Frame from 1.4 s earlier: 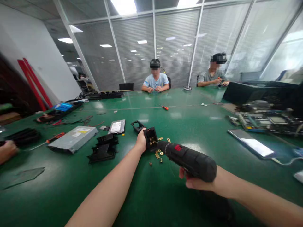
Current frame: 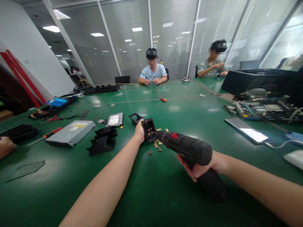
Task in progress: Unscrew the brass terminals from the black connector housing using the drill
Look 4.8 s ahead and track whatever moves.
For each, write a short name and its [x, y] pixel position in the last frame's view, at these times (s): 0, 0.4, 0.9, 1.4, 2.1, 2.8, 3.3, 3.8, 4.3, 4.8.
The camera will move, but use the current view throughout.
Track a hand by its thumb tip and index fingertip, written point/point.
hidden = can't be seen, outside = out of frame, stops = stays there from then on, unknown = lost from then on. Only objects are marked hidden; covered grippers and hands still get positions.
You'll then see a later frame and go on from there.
right hand: [196, 181]/[182, 163] [198, 179]/[181, 161] [198, 180]/[179, 161] [199, 180]/[179, 160] [199, 176]/[182, 164] [200, 172]/[182, 167] [202, 170]/[182, 164] stops

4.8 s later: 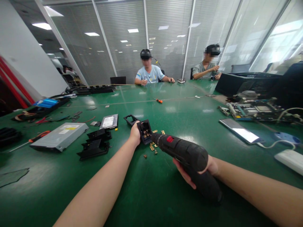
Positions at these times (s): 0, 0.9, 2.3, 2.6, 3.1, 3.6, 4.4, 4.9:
right hand: [198, 175]/[179, 169] [197, 175]/[178, 169] [198, 175]/[177, 167] [197, 174]/[175, 166] [198, 175]/[178, 169] [197, 175]/[175, 164] [199, 175]/[177, 167] [199, 176]/[179, 170]

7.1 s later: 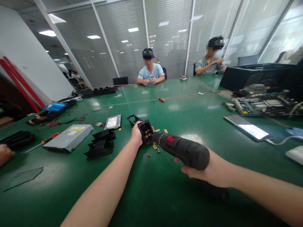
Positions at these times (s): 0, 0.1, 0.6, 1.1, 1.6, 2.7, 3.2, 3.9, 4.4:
right hand: [183, 170]/[175, 157] [183, 170]/[175, 157] [178, 177]/[178, 167] [179, 176]/[182, 170] [179, 175]/[182, 167] [179, 175]/[182, 167] [179, 175]/[182, 168] [180, 174]/[182, 167] [182, 173]/[184, 169]

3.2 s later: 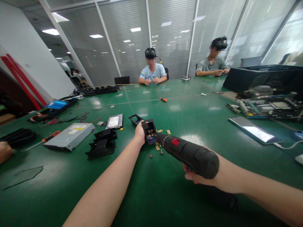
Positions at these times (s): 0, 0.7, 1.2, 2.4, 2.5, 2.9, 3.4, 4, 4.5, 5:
right hand: [185, 178]/[188, 171] [186, 177]/[189, 170] [188, 177]/[190, 172] [188, 177]/[188, 170] [189, 177]/[188, 171] [188, 176]/[175, 156] [187, 175]/[173, 152] [188, 176]/[189, 169] [186, 178]/[187, 169] [194, 195]/[190, 182]

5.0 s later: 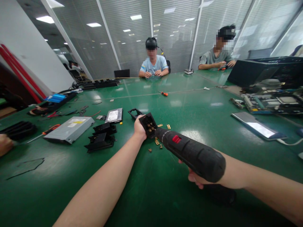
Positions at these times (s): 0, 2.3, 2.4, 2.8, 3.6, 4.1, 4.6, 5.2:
black cordless drill: [196, 157] hidden [199, 160] [193, 157] [189, 159] [190, 157] [200, 146] [203, 145]

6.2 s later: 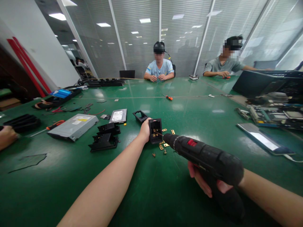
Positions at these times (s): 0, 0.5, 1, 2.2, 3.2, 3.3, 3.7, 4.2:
black cordless drill: [211, 161] [205, 163] hidden [204, 159] [205, 159] [205, 159] [205, 160] [206, 161]
right hand: [234, 204]/[190, 177] [218, 200]/[188, 177] unknown

